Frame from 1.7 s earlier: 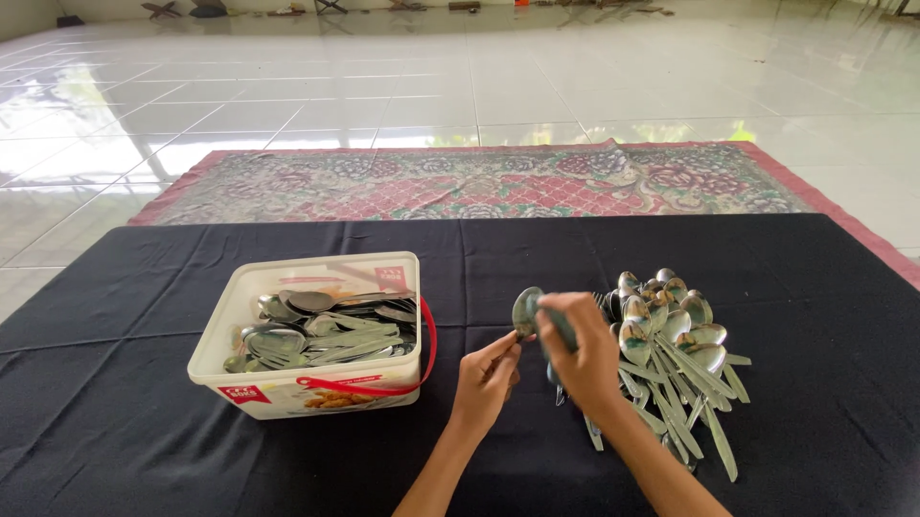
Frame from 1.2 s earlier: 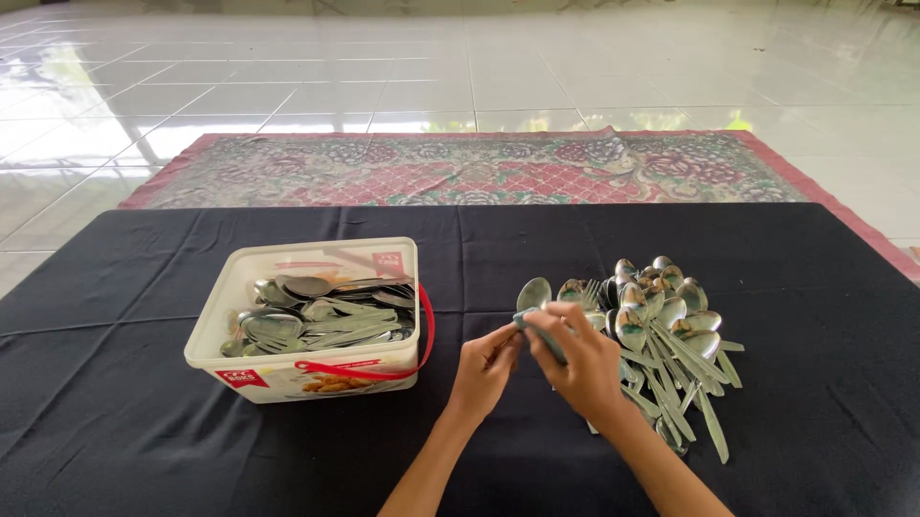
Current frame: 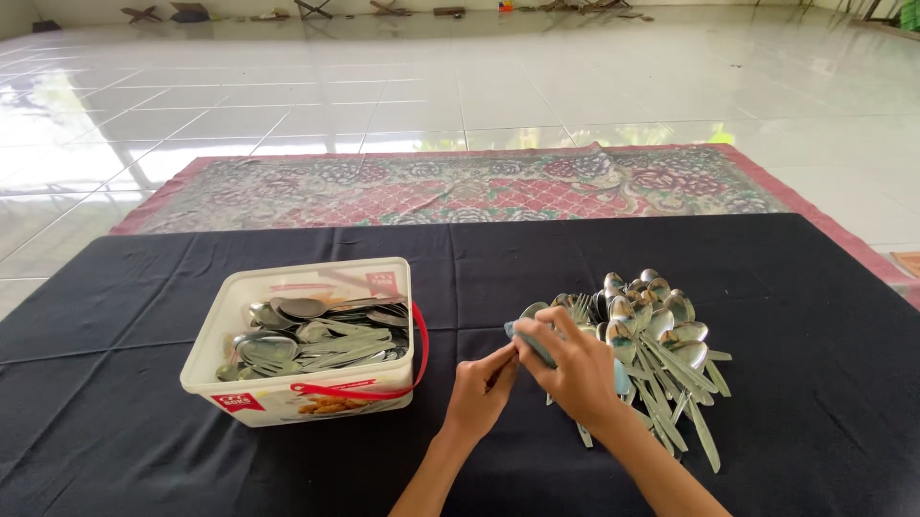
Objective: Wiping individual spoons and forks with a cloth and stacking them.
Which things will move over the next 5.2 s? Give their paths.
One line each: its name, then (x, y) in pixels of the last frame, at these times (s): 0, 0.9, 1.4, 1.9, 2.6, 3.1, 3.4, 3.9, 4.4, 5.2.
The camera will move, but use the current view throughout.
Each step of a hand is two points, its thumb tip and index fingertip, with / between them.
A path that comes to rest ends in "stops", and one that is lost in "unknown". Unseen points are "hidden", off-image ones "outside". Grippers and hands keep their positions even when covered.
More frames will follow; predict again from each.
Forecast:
light blue cloth: (543, 349) (561, 332) (559, 339) (550, 349) (570, 349) (619, 346) (615, 345) (584, 377) (576, 404) (559, 400)
steel spoon: (523, 330) (524, 341) (520, 338) (525, 333) (517, 337) (519, 339) (522, 341) (502, 327) (582, 334) (588, 357)
left hand: (517, 359)/(525, 337) (520, 362)/(526, 339) (523, 360)/(527, 336) (523, 364)/(525, 336) (512, 354)/(509, 333) (517, 355)/(515, 340) (519, 355)/(518, 344) (498, 342)/(497, 331) (573, 353)/(582, 339) (495, 264)/(484, 279)
right hand: (517, 342)/(519, 326) (541, 317)/(544, 306) (541, 325)/(542, 317) (528, 345)/(529, 331) (538, 335)/(541, 320) (537, 324)/(538, 307) (540, 314)/(539, 300) (513, 346)/(517, 334) (473, 394)/(471, 373) (469, 409)/(472, 396)

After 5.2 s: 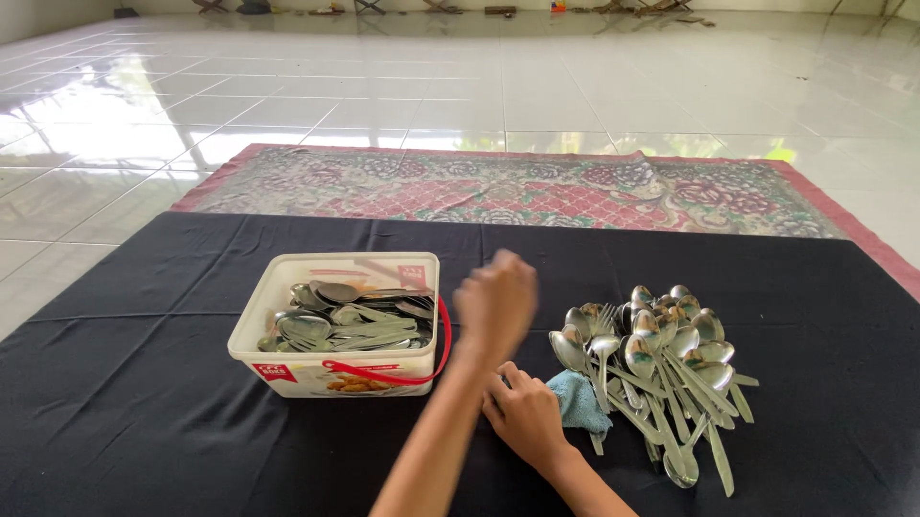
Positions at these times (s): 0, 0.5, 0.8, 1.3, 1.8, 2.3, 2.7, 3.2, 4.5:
light blue cloth: (575, 399) (577, 404) (580, 403) (569, 394) (602, 367) (593, 343) (604, 353) stops
steel spoon: hidden hidden hidden (420, 301) (525, 346) (516, 354) (518, 357) (526, 346) (526, 342)
left hand: (523, 262)/(511, 275) (359, 326)/(344, 324) (354, 325)/(315, 306) (415, 323)/(433, 330) (518, 370)/(531, 363) (515, 366)/(527, 357) (519, 368)/(530, 359) (518, 370)/(523, 370) (520, 367)/(530, 361)
right hand: (486, 398)/(490, 386) (490, 401)/(487, 381) (492, 401)/(489, 381) (505, 375)/(506, 351) (532, 360)/(530, 344) (542, 320)/(543, 309) (534, 328)/(534, 319) (515, 358)/(515, 346) (520, 361)/(519, 344)

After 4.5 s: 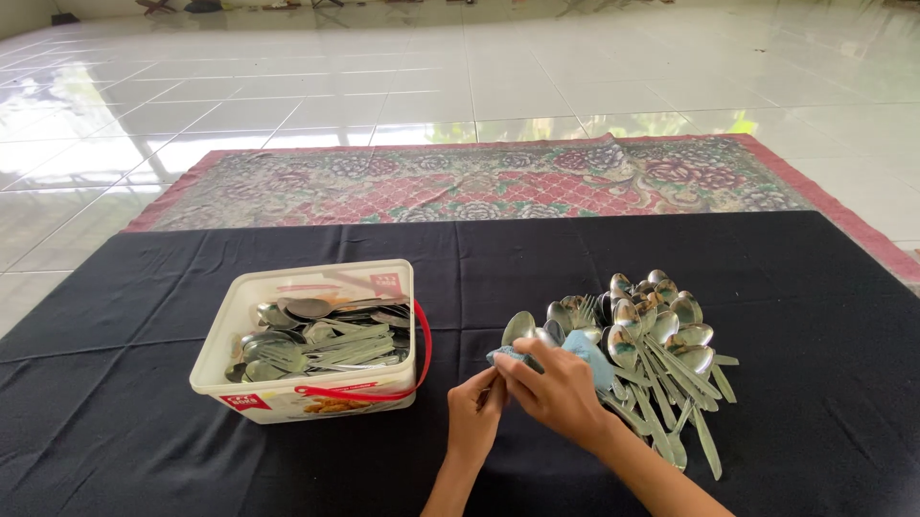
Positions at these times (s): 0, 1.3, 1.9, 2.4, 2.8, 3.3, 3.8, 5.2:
light blue cloth: (584, 359) (589, 342) (590, 355) (592, 353) (589, 352) (595, 337) (591, 350) (605, 360)
steel spoon: (507, 349) (504, 363) (504, 363) (504, 362) (501, 362) (507, 364) (501, 364) (507, 371)
left hand: (503, 375)/(513, 368) (502, 375)/(515, 375) (501, 375)/(516, 377) (498, 376)/(513, 380) (497, 376)/(512, 379) (505, 380)/(519, 382) stops
right hand: (501, 373)/(499, 356) (511, 328)/(511, 314) (508, 342)/(509, 332) (506, 344)/(511, 336) (506, 340)/(506, 330) (512, 319)/(516, 309) (502, 342)/(507, 332) (523, 340)/(525, 327)

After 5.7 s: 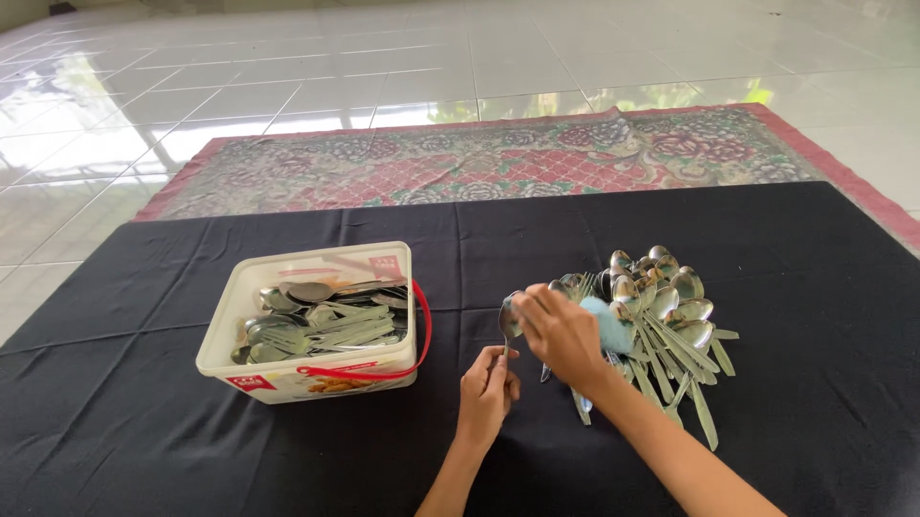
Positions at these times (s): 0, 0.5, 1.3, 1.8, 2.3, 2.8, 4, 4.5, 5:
light blue cloth: (604, 326) (593, 358) (578, 400) (574, 402) (568, 401) (567, 397) (640, 333) (636, 330) (634, 352)
steel spoon: (506, 342) (495, 336) (602, 320) (596, 335) (601, 338) (601, 338) hidden hidden hidden
steel fork: hidden hidden hidden hidden hidden (301, 321) (556, 339) (551, 338) (545, 338)
left hand: (502, 358)/(518, 358) (487, 355)/(504, 352) (624, 326)/(612, 334) (607, 332)/(584, 328) (303, 295)/(296, 296) (299, 334)/(284, 324) (560, 353)/(577, 329) (553, 355)/(560, 326) (545, 357)/(554, 330)
right hand: (518, 312)/(519, 300) (503, 346)/(508, 335) (482, 397)/(474, 362) (482, 399)/(472, 367) (480, 403)/(472, 379) (481, 399)/(474, 376) (574, 302)/(576, 284) (564, 301)/(564, 286) (550, 330)/(548, 316)

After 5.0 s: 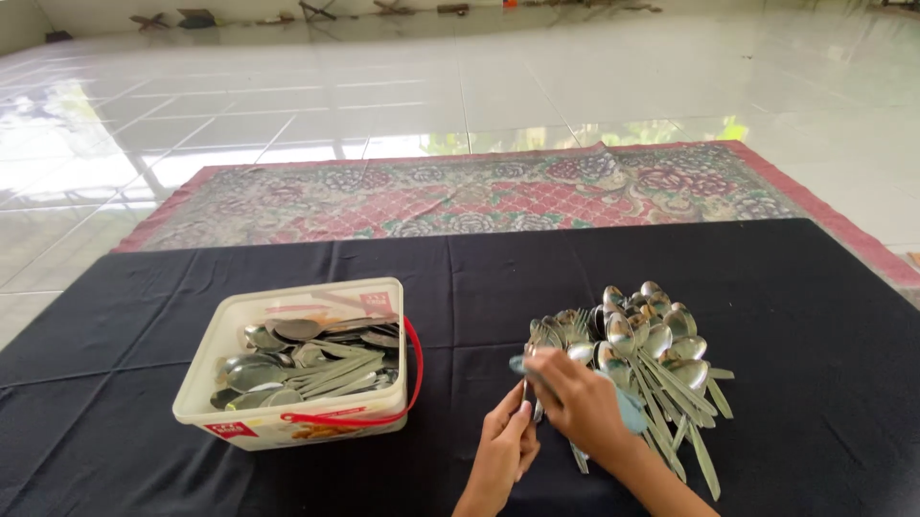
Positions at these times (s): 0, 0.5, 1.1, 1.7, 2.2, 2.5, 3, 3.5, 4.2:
light blue cloth: (615, 404) (623, 377) (621, 403) (595, 349) (580, 359) (570, 382) (565, 357) (564, 349) (575, 397)
steel fork: (526, 385) (526, 388) (527, 383) (544, 388) (543, 390) (540, 391) (533, 387) (531, 387) (508, 378)
right hand: (530, 378)/(527, 364) (547, 355)/(543, 337) (537, 379)/(535, 362) (579, 331)/(577, 318) (565, 342)/(562, 328) (551, 373)/(545, 359) (552, 348)/(551, 333) (550, 344)/(551, 332) (530, 375)/(528, 366)

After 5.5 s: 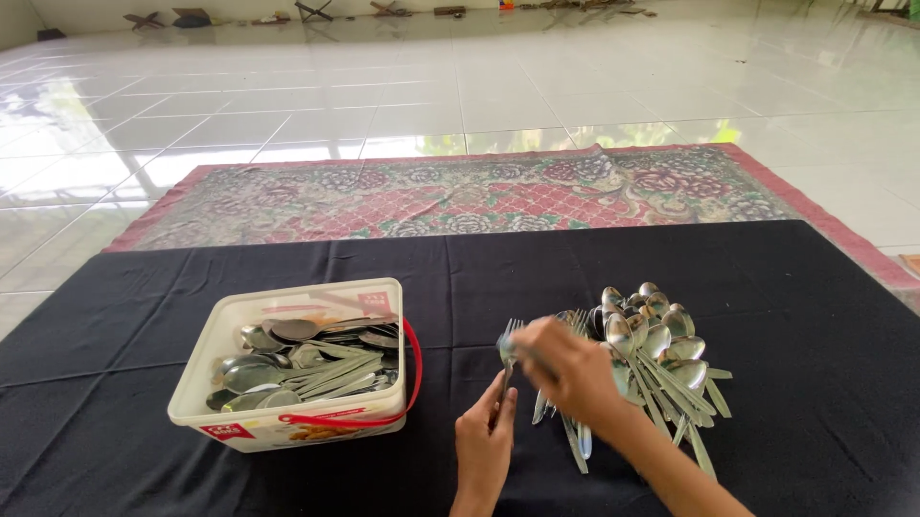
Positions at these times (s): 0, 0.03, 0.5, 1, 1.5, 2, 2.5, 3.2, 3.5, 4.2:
light blue cloth: (568, 366) (572, 373) (578, 319) (566, 323) (588, 375) (526, 392) (517, 416) (524, 424) stops
steel fork: (507, 373) (509, 373) (516, 375) (518, 374) (514, 375) (537, 321) (618, 348) (633, 374) stops
left hand: (514, 392)/(506, 369) (515, 393)/(507, 369) (520, 396)/(512, 373) (519, 395)/(509, 371) (511, 391)/(537, 383) (533, 353)/(533, 324) (633, 366)/(619, 357) (368, 260)/(360, 271) (337, 319)/(335, 313) (333, 312)/(314, 295)
right hand: (532, 344)/(528, 332) (525, 355)/(520, 342) (561, 296)/(558, 285) (534, 310)/(531, 301) (517, 362)/(513, 350) (465, 371)/(475, 335) (440, 414)/(433, 379) (440, 415)/(430, 380) (441, 414)/(431, 378) (446, 408)/(437, 378)

